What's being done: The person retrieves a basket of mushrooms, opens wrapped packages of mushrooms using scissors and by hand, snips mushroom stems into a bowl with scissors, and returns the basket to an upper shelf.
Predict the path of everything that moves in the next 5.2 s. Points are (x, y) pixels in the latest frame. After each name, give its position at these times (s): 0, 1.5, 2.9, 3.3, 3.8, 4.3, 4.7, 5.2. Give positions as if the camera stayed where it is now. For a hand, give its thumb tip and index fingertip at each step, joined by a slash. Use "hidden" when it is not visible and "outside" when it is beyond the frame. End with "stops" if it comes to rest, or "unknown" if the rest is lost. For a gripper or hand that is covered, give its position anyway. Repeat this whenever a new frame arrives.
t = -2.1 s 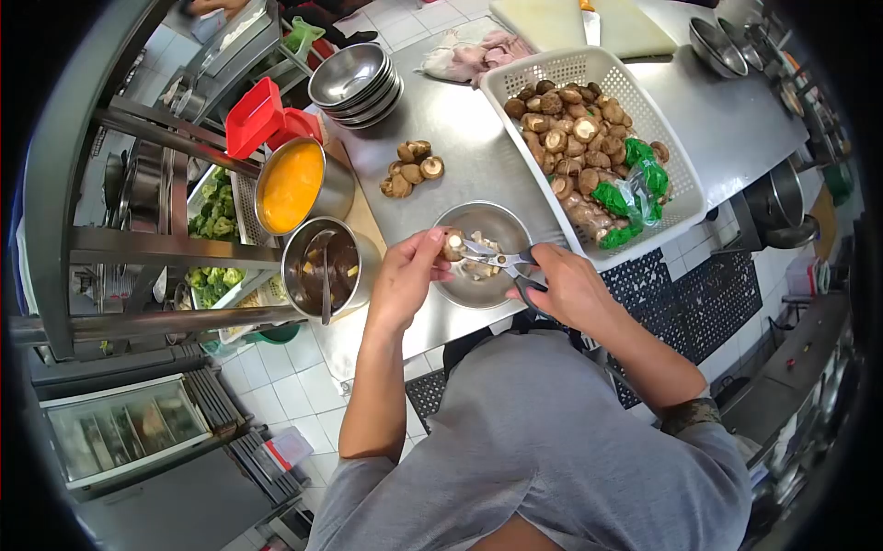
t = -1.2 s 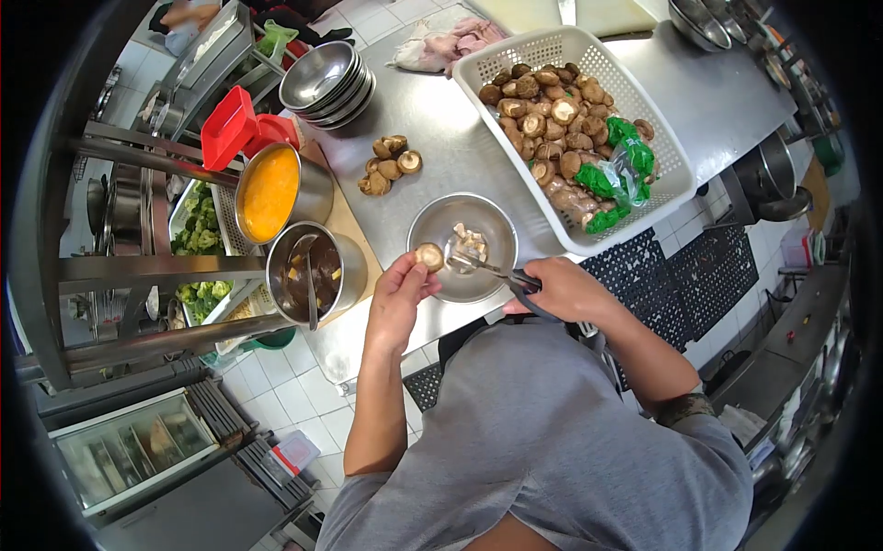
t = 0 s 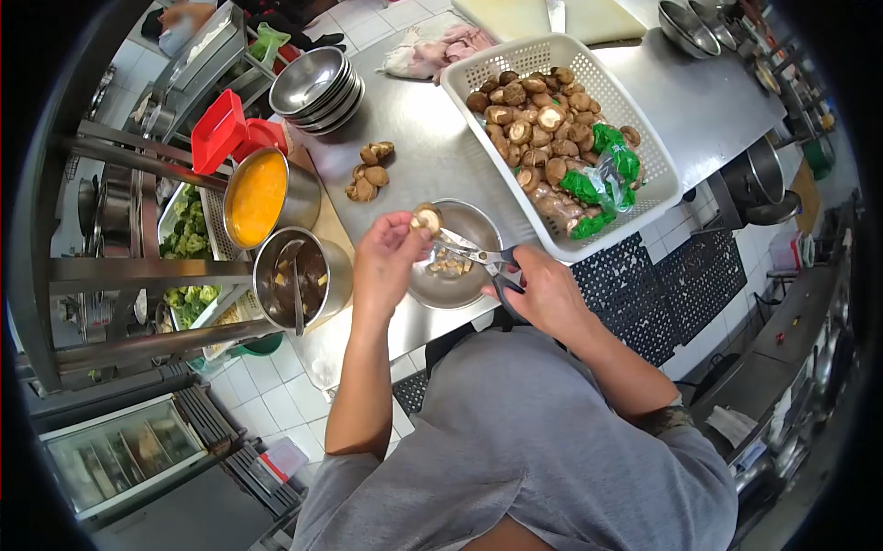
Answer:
black-handled kitchen scissors: (484, 258) (480, 270) (480, 289) (486, 270) (483, 272) (479, 274) (478, 283) (488, 286)
shiitake mushroom: (426, 220) (439, 259) hidden hidden hidden hidden hidden hidden
shiitake mushroom: hidden hidden (363, 193) (377, 227) (426, 254) (432, 259) (418, 265) (481, 128)
left hand: (423, 228)/(418, 219) (430, 271)/(428, 257) (372, 202)/(355, 190) (378, 240)/(375, 221) (415, 261)/(402, 230) (435, 272)/(425, 243) (410, 277)/(405, 252) (420, 132)/(421, 117)
right hand: (489, 291)/(518, 271) (483, 298)/(511, 285) (484, 324)/(512, 306) (483, 311)/(513, 291) (484, 310)/(514, 282) (483, 298)/(515, 280) (468, 310)/(489, 308) (490, 322)/(520, 304)

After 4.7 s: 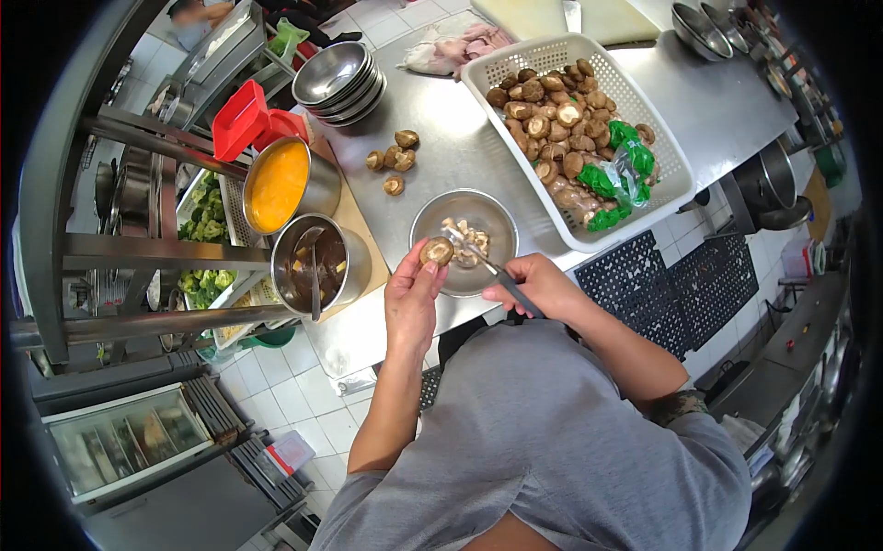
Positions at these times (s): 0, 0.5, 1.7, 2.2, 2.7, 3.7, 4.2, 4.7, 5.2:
black-handled kitchen scissors: (497, 271) (506, 274) (497, 255) (501, 271) (507, 278) (495, 258) (495, 258) (504, 246) (499, 274)
shiitake mushroom: (437, 252) (503, 117) hidden hidden hidden hidden hidden hidden hidden
shiitake mushroom: (395, 185) hidden (445, 237) (444, 239) hidden hidden hidden hidden hidden
shiitake mushroom: (404, 160) (404, 160) (404, 160) (404, 160) (400, 170) (394, 184) (389, 197) (453, 229) (444, 251)
shiitake mushroom: (392, 156) (392, 156) (392, 156) (392, 156) hidden hidden (375, 199) (390, 196) (390, 196)
left hand: (430, 263)/(425, 239) (445, 118)/(444, 106) (453, 255)/(439, 226) (448, 253)/(435, 230) (488, 97)/(463, 78) (397, 193)/(386, 189) (378, 210)/(366, 188) (463, 247)/(439, 210) (451, 263)/(430, 234)
right hand: (486, 297)/(506, 297) (508, 310)/(537, 293) (502, 286)/(532, 263) (494, 297)/(515, 301) (512, 311)/(538, 297) (494, 297)/(522, 285) (497, 296)/(524, 283) (506, 277)/(533, 252) (489, 300)/(511, 295)

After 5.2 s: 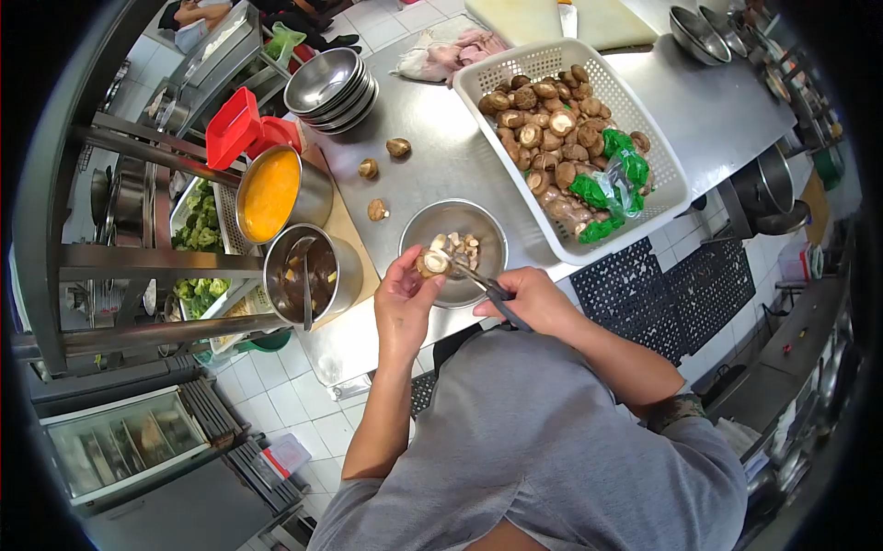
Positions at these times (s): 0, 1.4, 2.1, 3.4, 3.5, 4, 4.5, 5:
black-handled kitchen scissors: (488, 287) (491, 260) (494, 286) (497, 258) (492, 263) (493, 278) (500, 301) (505, 291)
shiitake mushroom: (378, 209) (430, 240) (426, 263) hidden hidden hidden hidden hidden
shiitake mushroom: (368, 168) (368, 168) (368, 168) (430, 234) (434, 250) (449, 265) (441, 277) hidden
left hand: (439, 276)/(419, 246) (409, 235)/(432, 223) (409, 260)/(429, 256) (424, 224)/(432, 219) (422, 230)/(439, 230) (431, 257)/(449, 250) (425, 268)/(440, 263) (464, 98)/(465, 89)
right hand: (478, 313)/(501, 307) (488, 295)/(519, 274) (488, 317)/(515, 311) (501, 288)/(528, 269) (501, 291)/(525, 269) (498, 307)/(525, 281) (488, 320)/(510, 315) (500, 324)/(529, 313)

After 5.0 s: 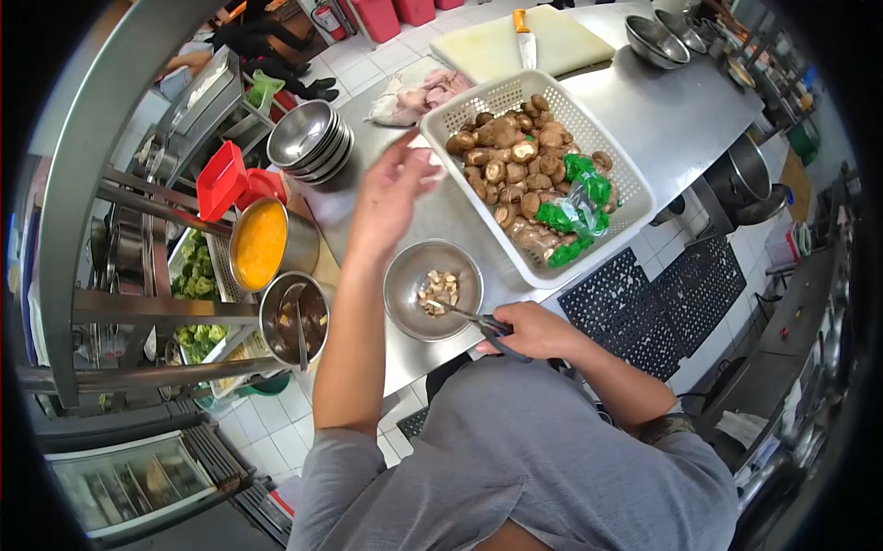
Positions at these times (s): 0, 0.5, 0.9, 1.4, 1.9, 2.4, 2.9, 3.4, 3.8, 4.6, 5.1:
black-handled kitchen scissors: (481, 321) (490, 318) (470, 302) (463, 280) (460, 290) (454, 297) (502, 310) (572, 303) (597, 298) (574, 305) (522, 304)
green and clear mushroom package: (579, 200) (579, 200) (579, 200) (579, 200) (579, 200) (579, 200) (579, 200) (588, 191) (596, 184) (540, 134) (521, 192)
shiitake mushroom: (375, 197) (375, 197) (374, 219) (403, 246) (408, 270) (406, 289) (446, 180) hidden hidden hidden hidden
left hand: (423, 150)/(425, 138) (373, 208)/(370, 195) (392, 223)/(378, 215) (388, 246)/(395, 243) (409, 277)/(408, 266) (409, 286)/(410, 277) (417, 189)/(425, 178) (577, 222)/(569, 208) (577, 143)/(573, 153) (473, 107)/(483, 103) (490, 211)/(488, 219)
right hand: (479, 351)/(507, 339) (487, 349)/(513, 337) (467, 336)/(495, 323) (465, 313)/(495, 298) (461, 320)/(490, 295) (449, 324)/(486, 314) (492, 336)/(515, 334) (555, 325)/(563, 323) (580, 315)/(584, 315) (558, 324)/(561, 320) (519, 327)/(512, 330)

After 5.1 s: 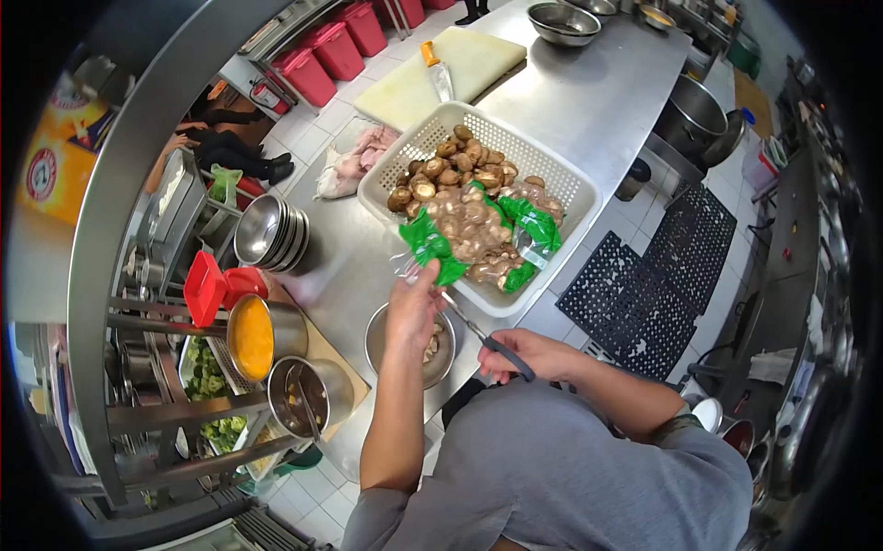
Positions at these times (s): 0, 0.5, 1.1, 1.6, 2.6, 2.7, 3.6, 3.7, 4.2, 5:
black-handled kitchen scissors: (484, 339) (457, 330) (450, 319) (441, 313) (436, 301) (436, 307) (426, 218) (439, 189) (491, 190) (513, 216)
green and clear mushroom package: (455, 234) (433, 251) (429, 250) (429, 253) (424, 253) (418, 259) (413, 262) (415, 258) (441, 254) (443, 234)
left hand: (431, 262)/(434, 268) (410, 284)/(417, 288) (423, 282)/(429, 290) (423, 279)/(431, 289) (420, 297)/(428, 303) (413, 304)/(419, 313) (402, 297)/(411, 309) (400, 294)/(412, 307) (403, 280)/(410, 270) (444, 296)/(431, 284)
right hand: (485, 362)/(483, 364) (456, 339)/(467, 358) (447, 332)/(461, 351) (437, 326)/(452, 347) (417, 293)/(427, 317) (419, 307)/(433, 330) (436, 244)/(445, 239) (442, 223)/(457, 220) (472, 214)/(482, 211) (529, 237)/(541, 231)

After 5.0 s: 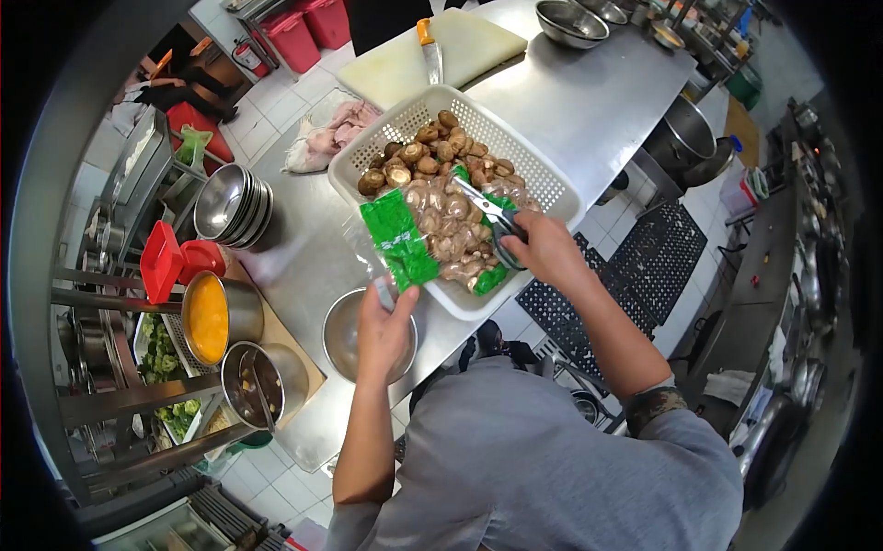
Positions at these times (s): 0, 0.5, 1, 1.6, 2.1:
black-handled kitchen scissors: (494, 216) (521, 204) (540, 195) stops
steel bowl of mushroom stems: (370, 335) (370, 335) (330, 304) (442, 132) (443, 130)
green and clear mushroom package: (421, 231) (451, 209) stops
left hand: (412, 293)/(398, 278) (345, 372)/(335, 371) (329, 345)/(319, 334) (420, 162)/(402, 161) (474, 302)/(453, 284)
right hand: (508, 240)/(520, 235) (535, 229)/(544, 208) (571, 224)/(578, 194) (560, 258)/(564, 213) (550, 255)/(559, 226)

